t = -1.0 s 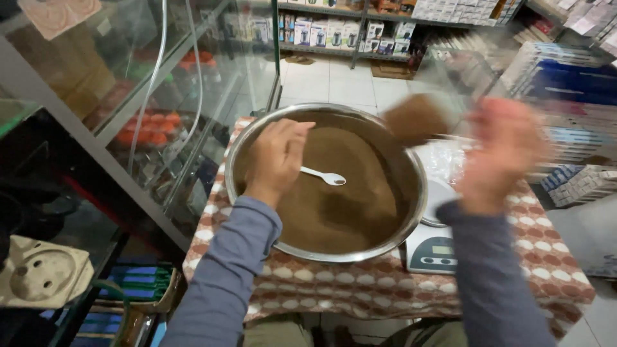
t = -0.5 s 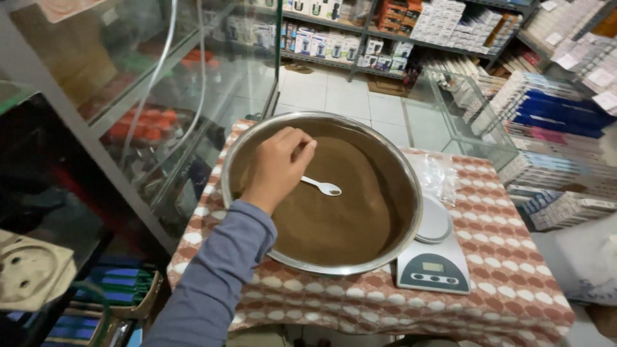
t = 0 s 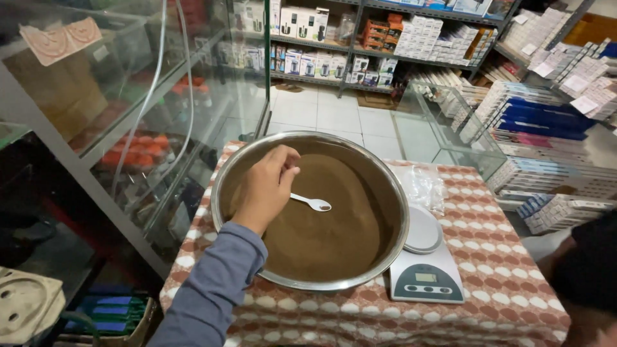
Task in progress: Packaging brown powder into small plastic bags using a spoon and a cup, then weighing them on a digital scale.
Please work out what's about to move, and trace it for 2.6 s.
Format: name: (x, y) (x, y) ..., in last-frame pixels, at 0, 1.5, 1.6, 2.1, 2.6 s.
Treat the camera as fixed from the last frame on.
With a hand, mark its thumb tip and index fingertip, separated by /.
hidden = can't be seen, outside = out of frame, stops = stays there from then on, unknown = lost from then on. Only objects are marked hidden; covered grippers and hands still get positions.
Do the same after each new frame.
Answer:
empty clear zip bag with red strip: hidden (292, 175) (293, 166) (296, 171) (310, 171)
left hand: (296, 168)/(296, 160) (309, 170)/(266, 115) (313, 169)/(264, 116) (309, 187)/(314, 145) (320, 198)/(309, 136)
right hand: (584, 272)/(586, 279) (312, 187)/(315, 171) (310, 158)/(312, 154) (317, 167)/(303, 156) (313, 177)/(315, 174)

